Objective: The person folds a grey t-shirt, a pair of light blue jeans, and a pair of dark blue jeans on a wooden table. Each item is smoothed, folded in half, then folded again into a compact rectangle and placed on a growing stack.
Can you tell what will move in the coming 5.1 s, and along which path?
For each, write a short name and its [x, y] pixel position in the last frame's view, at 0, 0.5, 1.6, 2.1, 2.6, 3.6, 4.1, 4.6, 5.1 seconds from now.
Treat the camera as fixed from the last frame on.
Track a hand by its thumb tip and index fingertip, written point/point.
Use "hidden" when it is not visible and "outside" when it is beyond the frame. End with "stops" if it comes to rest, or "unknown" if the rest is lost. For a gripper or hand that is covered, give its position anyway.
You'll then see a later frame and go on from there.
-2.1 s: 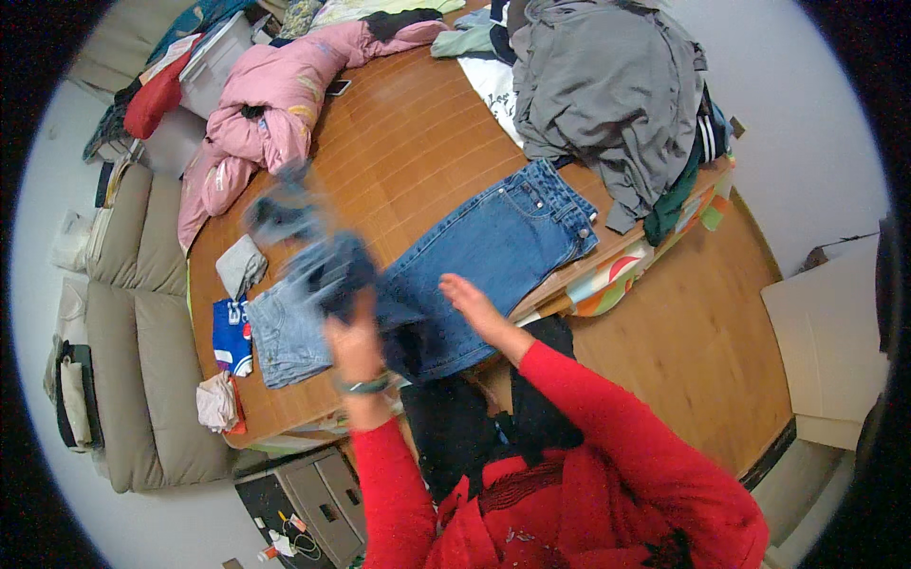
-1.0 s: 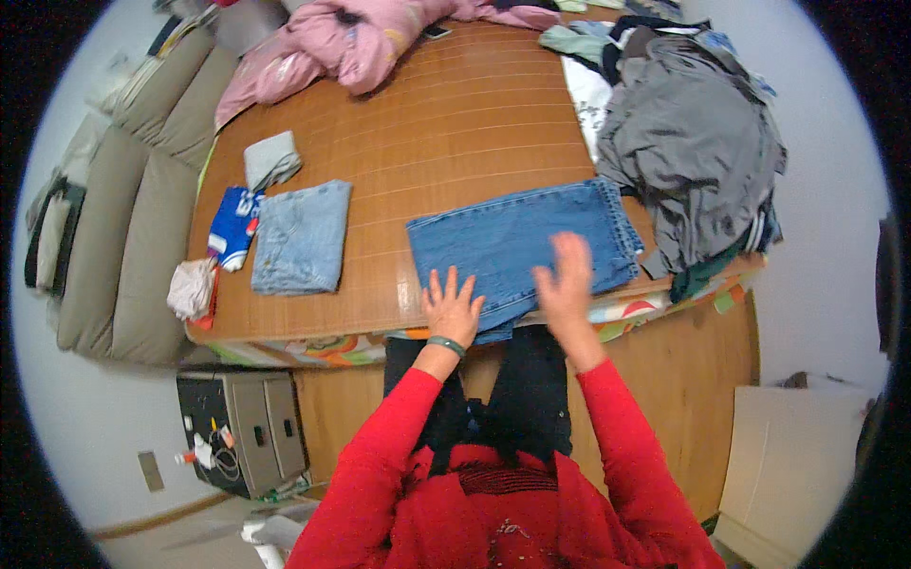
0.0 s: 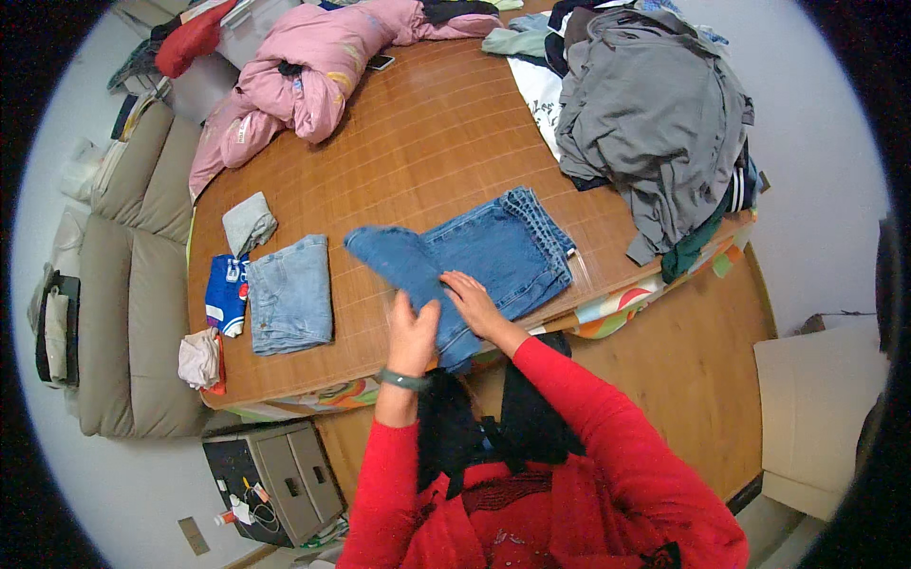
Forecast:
medium blue denim jeans: [477, 270] [505, 256] [491, 258] [483, 259] [499, 264] [491, 263] [491, 260] [262, 267] [275, 281]
left hand: [436, 300]/[430, 285] [510, 229]/[507, 207] [487, 248]/[478, 219] [484, 234]/[468, 203] [471, 237]/[450, 217] [469, 307]/[433, 299] [460, 289]/[470, 285] [279, 327]/[279, 308] [279, 336]/[281, 330]
right hand: [449, 293]/[445, 276] [558, 268]/[530, 258] [499, 242]/[506, 213] [518, 223]/[532, 198] [473, 267]/[477, 237] [544, 247]/[571, 222] [552, 242]/[555, 237] [317, 200]/[320, 203] [324, 294]/[334, 288]

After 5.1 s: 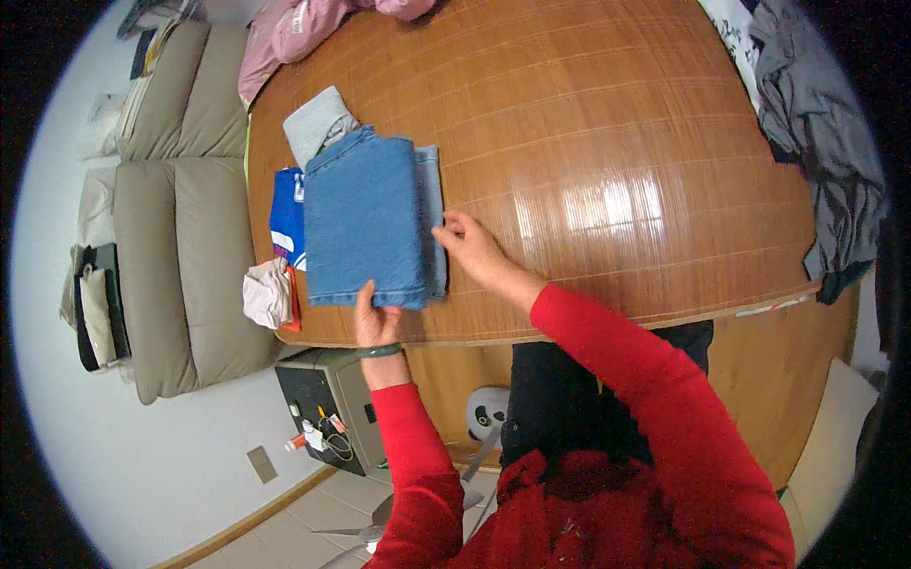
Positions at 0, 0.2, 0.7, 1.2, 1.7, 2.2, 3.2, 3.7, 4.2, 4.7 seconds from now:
grey shirt: [826, 121] [826, 121] [826, 121] [826, 121] [826, 121] hidden [621, 171] stops
dark navy pants: hidden hidden hidden hidden hidden hidden hidden [802, 166] [726, 220] [725, 213]
left hand: [370, 280]/[371, 268] [373, 287]/[373, 280] [379, 270]/[383, 267] [365, 265]/[372, 263] [487, 272]/[450, 259] [605, 325]/[591, 292] [622, 317]/[622, 293] [624, 318]/[625, 296] [630, 323]/[628, 301] [641, 318]/[643, 291]
right hand: [436, 230]/[446, 216] [434, 257]/[443, 243] [445, 270]/[446, 261] [565, 298]/[559, 287] [834, 240]/[847, 228] [831, 140]/[835, 124] unknown

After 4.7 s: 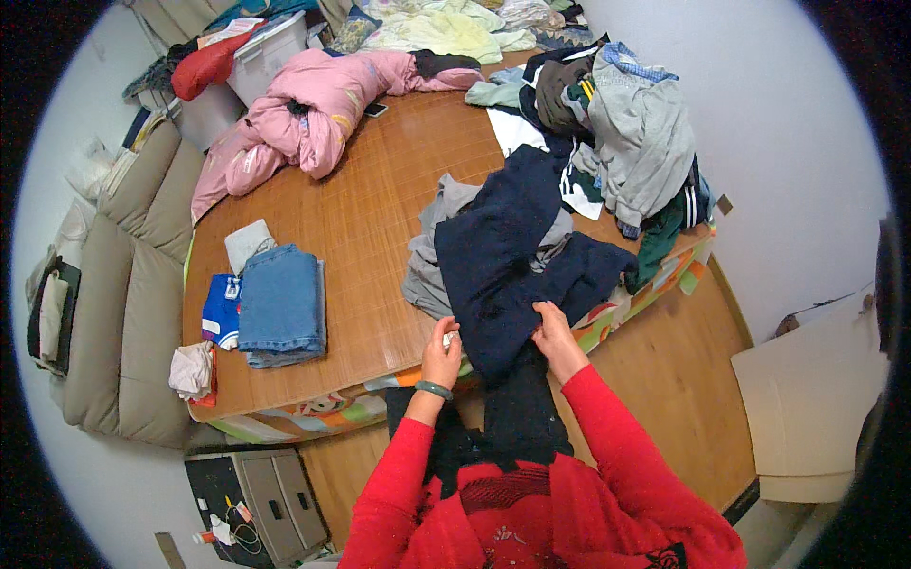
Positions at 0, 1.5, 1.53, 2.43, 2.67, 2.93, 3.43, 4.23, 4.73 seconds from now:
dark navy pants: [510, 263] [630, 358] [631, 357] [542, 308] [566, 238] [569, 234] [501, 48] [384, 218] [409, 196]
left hand: [455, 335]/[451, 317] [619, 407]/[641, 368] [610, 408]/[633, 370] [444, 216]/[454, 212] [440, 78]/[448, 67] outside unknown
right hand: [534, 302]/[531, 298] [795, 442]/[789, 445] [799, 434]/[794, 438] [653, 256]/[638, 241] [680, 138]/[659, 103] outside unknown

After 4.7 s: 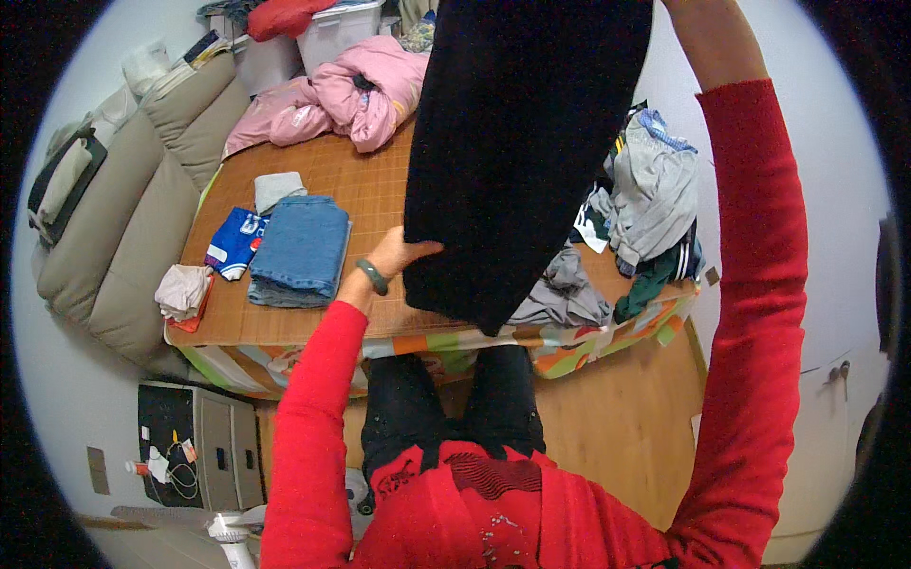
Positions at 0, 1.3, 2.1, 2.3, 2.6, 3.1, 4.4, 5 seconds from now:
dark navy pants: [512, 156] [470, 287] [467, 273] [452, 261] [407, 259] [447, 268] [457, 277] [450, 269]
left hand: [437, 246]/[437, 229] [367, 339]/[362, 344] [309, 296]/[321, 286] [249, 260]/[265, 246] [277, 216]/[286, 210] [520, 259]/[500, 243] [391, 249]/[394, 256] [401, 287]/[398, 278]
right hand: outside [549, 261]/[554, 253] [585, 219]/[580, 219] [563, 203]/[553, 200] [508, 260]/[503, 260] [509, 272]/[499, 270] [460, 302]/[462, 281] [437, 280]/[445, 259]

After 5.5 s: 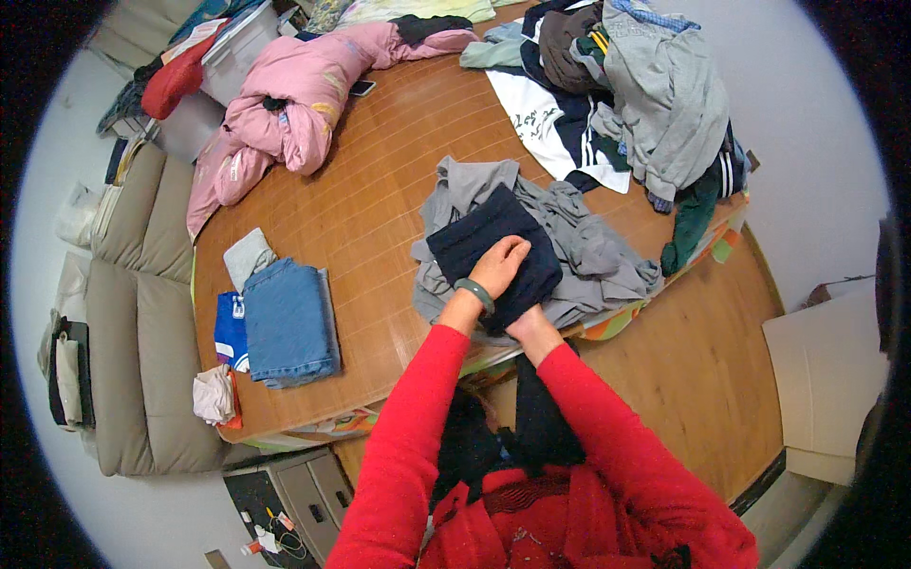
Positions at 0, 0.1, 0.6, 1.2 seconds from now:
dark navy pants: [491, 256] [501, 251] [488, 245] [475, 287]
left hand: [522, 249]/[515, 242] [514, 249]/[506, 237] [440, 227]/[435, 221] [421, 291]/[415, 285]
right hand: [518, 268]/[493, 262] [538, 276]/[509, 271] [508, 275]/[508, 269] [518, 309]/[519, 304]

